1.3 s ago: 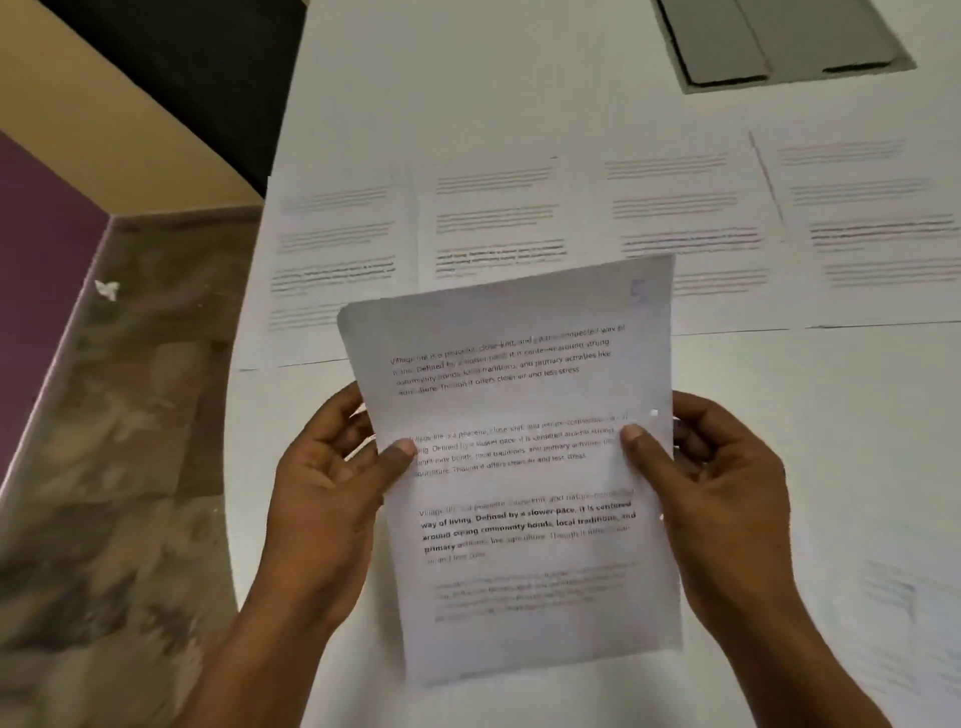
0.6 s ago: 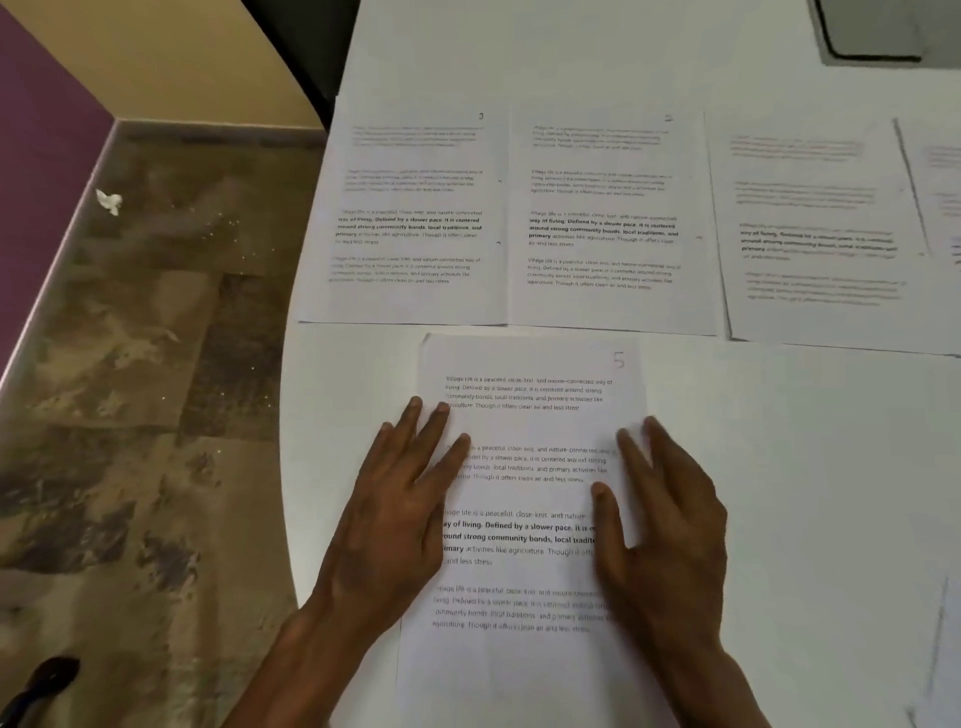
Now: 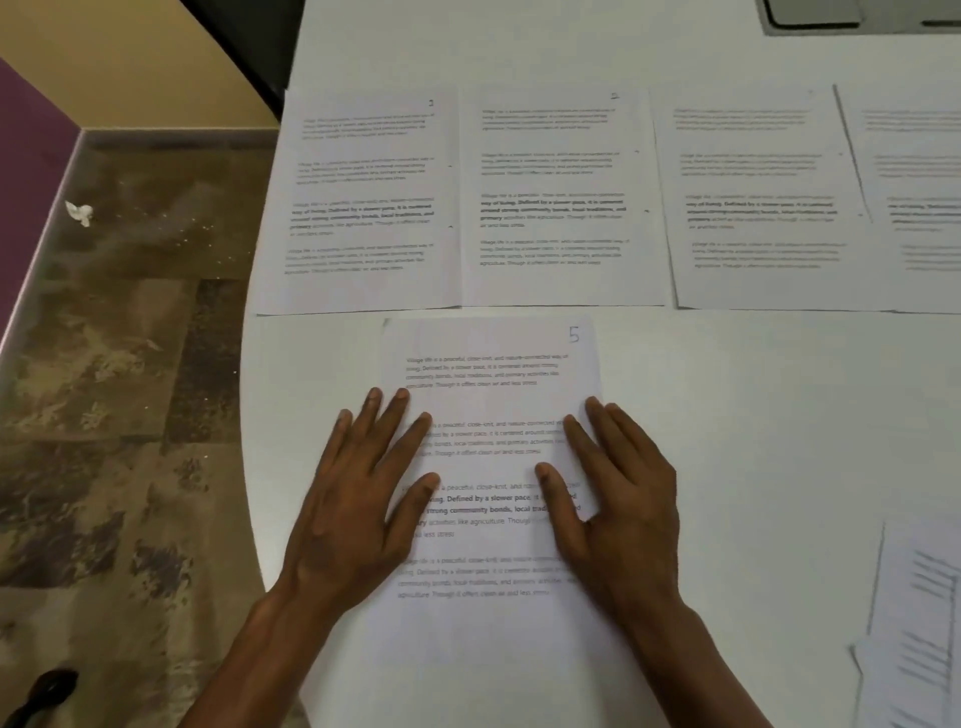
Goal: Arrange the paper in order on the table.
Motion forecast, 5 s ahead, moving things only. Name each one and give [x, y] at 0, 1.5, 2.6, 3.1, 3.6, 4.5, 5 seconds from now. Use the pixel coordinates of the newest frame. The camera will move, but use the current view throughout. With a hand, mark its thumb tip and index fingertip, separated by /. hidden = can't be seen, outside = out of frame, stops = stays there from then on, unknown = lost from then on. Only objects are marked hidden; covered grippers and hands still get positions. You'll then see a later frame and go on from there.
printed sheet numbered 5: [488, 488] [873, 605] [873, 605] [873, 605] [873, 605] [585, 505] [539, 482]
printed sheet numbered 6: hidden outside outside [816, 553] [712, 512] [801, 510] [742, 476]
left hand: [431, 476]/[421, 411] outside/[952, 518] outside [862, 450]/[797, 346] [725, 406]/[750, 307] [612, 505]/[583, 439] [596, 494]/[574, 430]
right hand: [547, 468]/[578, 416] outside outside outside outside [760, 618]/[792, 530] [716, 587]/[740, 493]

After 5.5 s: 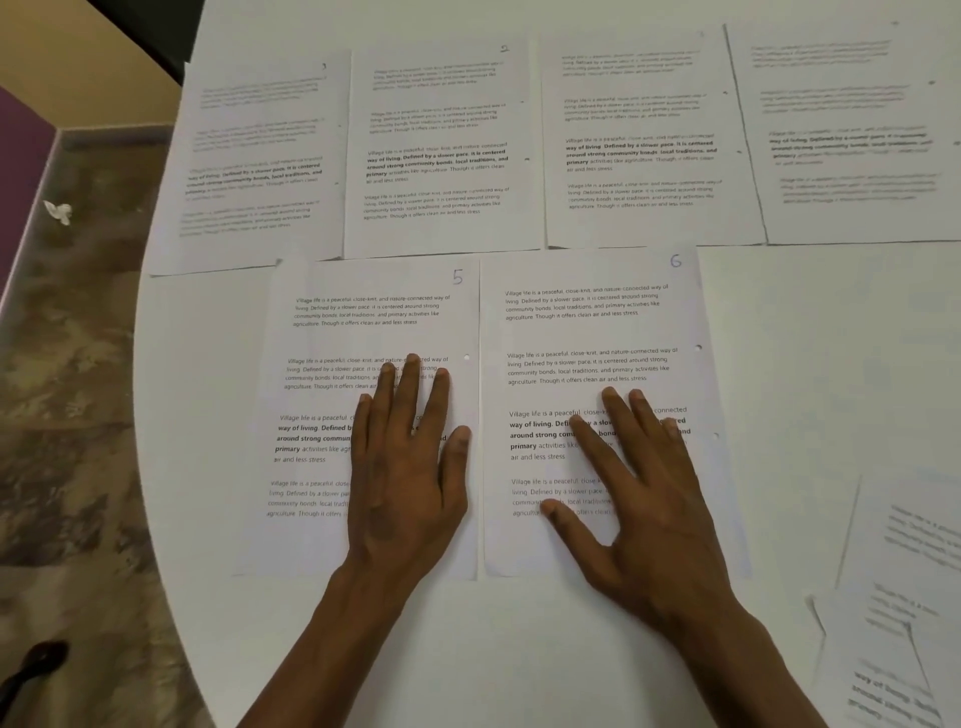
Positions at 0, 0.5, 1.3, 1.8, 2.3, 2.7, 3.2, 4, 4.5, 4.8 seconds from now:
printed sheet numbered 7: [893, 615] [893, 615] outside [943, 709] [900, 603] [923, 459] [869, 425] [833, 410] [859, 419] [859, 419]
printed sheet numbered 9: hidden hidden hidden hidden [960, 696] [960, 696] [960, 696] [960, 696] outside outside
left hand: [455, 429]/[433, 369] [450, 429]/[430, 382] [952, 640]/[933, 545] [926, 579]/[955, 459] [868, 442]/[904, 332] [849, 363]/[864, 268] [833, 511]/[835, 443] [793, 480]/[799, 421] [948, 720]/[899, 617] outside
right hand: [552, 499]/[583, 415] [629, 517]/[669, 441] outside outside outside outside outside outside outside outside

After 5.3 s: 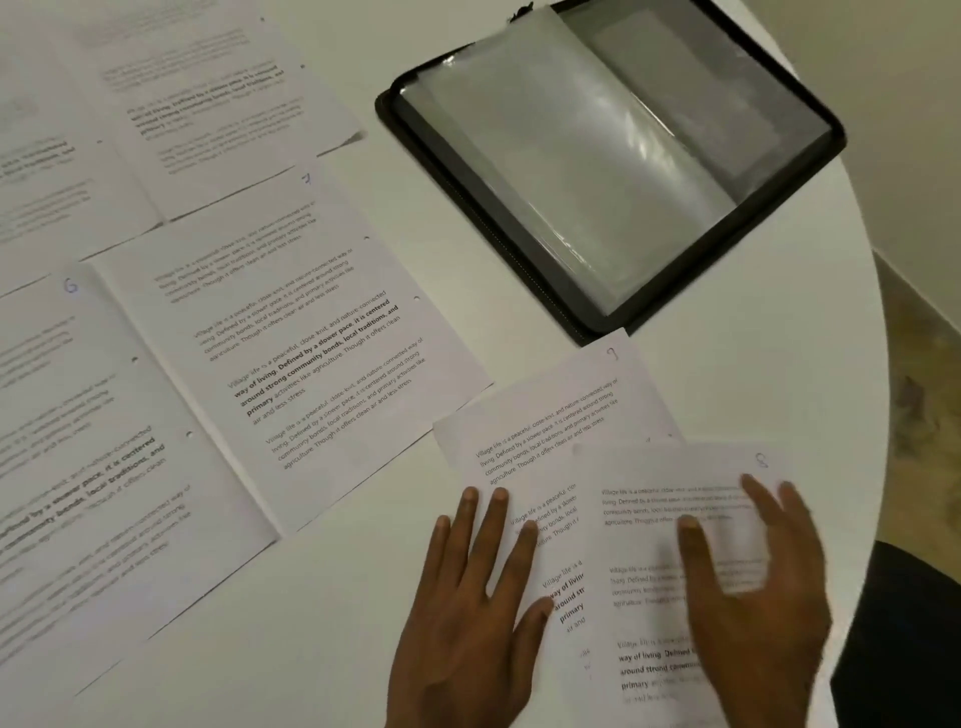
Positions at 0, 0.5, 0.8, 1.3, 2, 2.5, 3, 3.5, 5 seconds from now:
printed sheet numbered 8: [691, 623] hidden hidden hidden hidden outside outside outside outside
printed sheet numbered 9: [578, 533] [565, 602] [547, 692] [547, 692] [547, 692] [547, 692] [547, 692] [576, 629] [512, 662]

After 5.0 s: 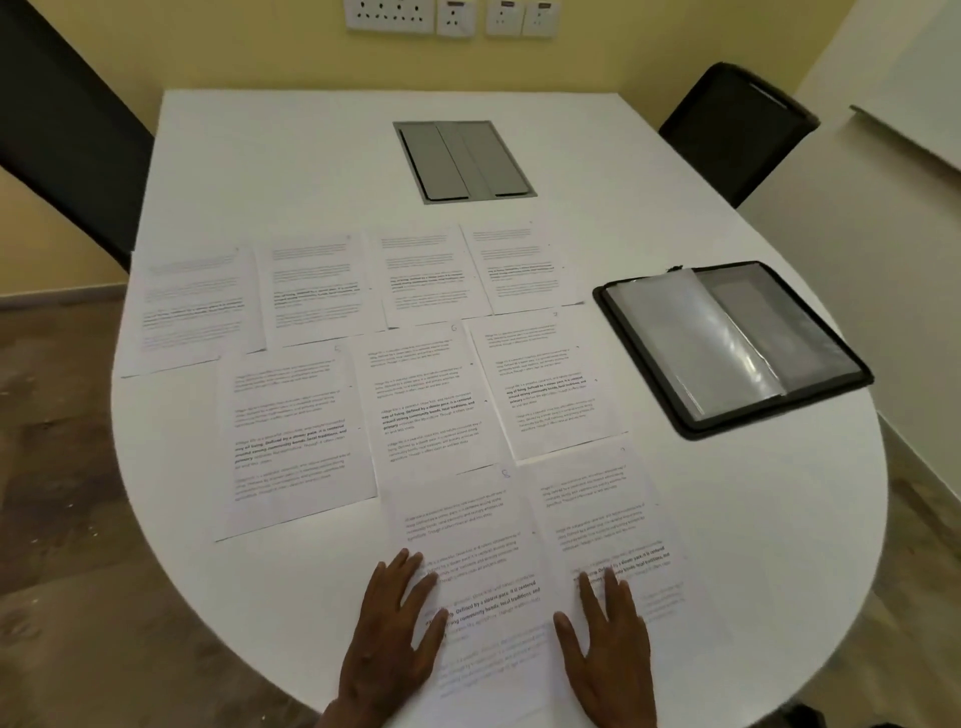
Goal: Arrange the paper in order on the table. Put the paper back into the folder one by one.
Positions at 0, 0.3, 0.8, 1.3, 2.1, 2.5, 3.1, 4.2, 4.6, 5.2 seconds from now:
left hand: [443, 614]/[432, 578] [441, 613]/[430, 575] [438, 618]/[424, 577] [415, 650]/[399, 588] [405, 612]/[349, 529] [425, 539]/[360, 465] [378, 568]/[312, 489] [216, 513]/[161, 448] [177, 409]/[120, 368] [135, 323]/[99, 320]
right hand: [559, 615]/[588, 572] [558, 611]/[587, 563] [572, 629]/[606, 581] [578, 665]/[626, 610] [569, 586]/[603, 505] [591, 499]/[607, 417] [536, 515]/[560, 427] [352, 482]/[389, 399] [265, 394]/[309, 333] [215, 321]/[255, 316]

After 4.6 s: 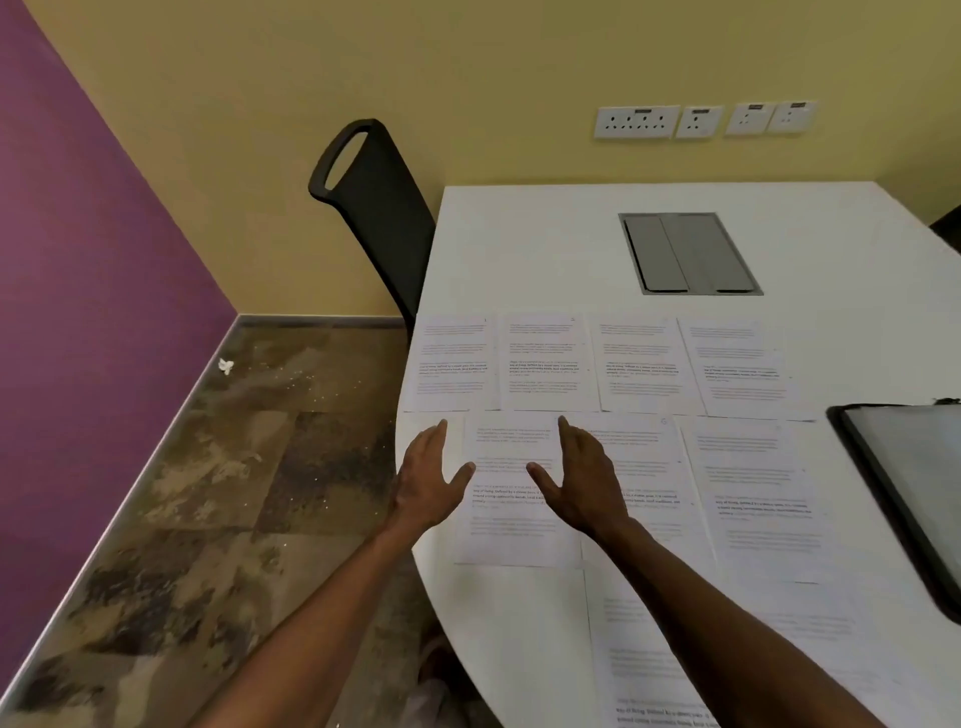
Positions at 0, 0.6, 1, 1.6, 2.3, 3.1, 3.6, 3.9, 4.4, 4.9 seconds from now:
printed sheet numbered 1: [452, 362] [452, 362] [450, 360] [447, 316] [547, 393] [819, 582] [881, 571] [916, 575] outside outside
left hand: [471, 461]/[439, 421] [426, 376]/[401, 368] [417, 385]/[404, 383] [405, 346]/[403, 342] [501, 446]/[494, 436] [697, 617]/[702, 614] outside outside/[787, 698] outside outside
right hand: [532, 465]/[565, 421] [479, 386]/[503, 384] [467, 407]/[485, 395] [473, 374]/[498, 372] [601, 469]/[609, 458] outside outside outside outside outside

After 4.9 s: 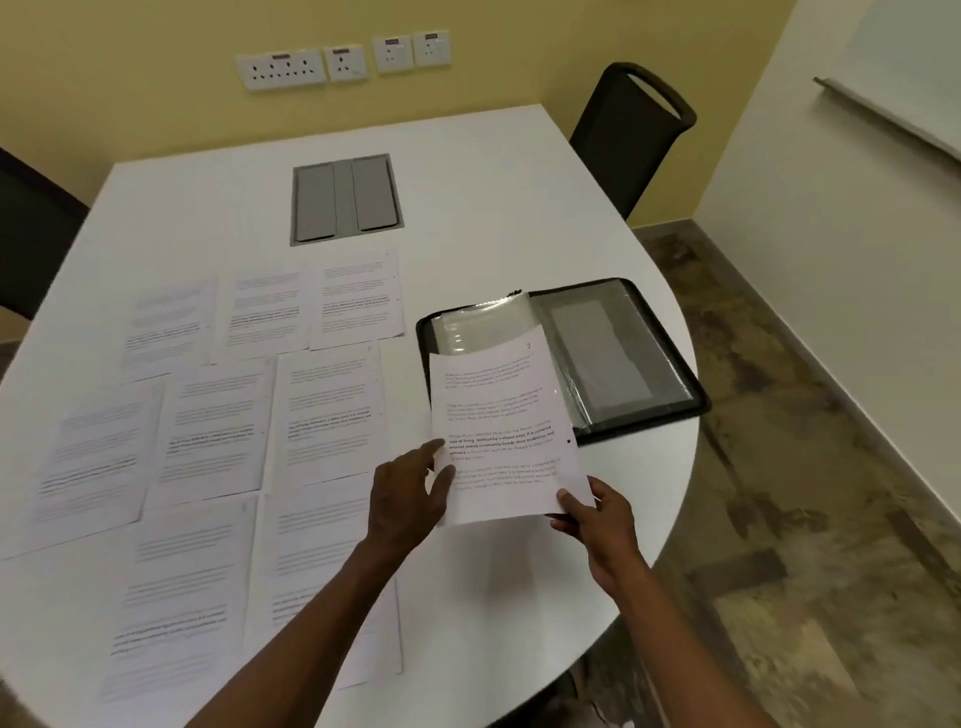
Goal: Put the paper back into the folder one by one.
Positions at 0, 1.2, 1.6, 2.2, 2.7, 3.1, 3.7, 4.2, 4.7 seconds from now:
printed sheet numbered 1: [503, 429] [611, 389] [663, 347] [702, 338] [712, 385] [715, 423] [716, 463] [675, 468] [672, 470]
black zip folder with clear sleeves: [559, 365] [543, 381] [530, 390] [516, 396] [516, 398] [519, 395] stops
left hand: [453, 463]/[443, 444] [506, 404]/[499, 404] [604, 343]/[603, 342] [651, 368]/[652, 372] [626, 411]/[615, 400] [611, 395]/[614, 402] [616, 393]/[619, 398] [621, 402]/[619, 403] [624, 400]/[623, 402]
right hand: [567, 495]/[569, 479] [664, 451]/[662, 440] [719, 411]/[710, 405] [767, 390]/[761, 382] [779, 436]/[774, 428] [789, 481]/[786, 472] [795, 529]/[795, 515] [751, 525]/[748, 513] [745, 531]/[738, 523]

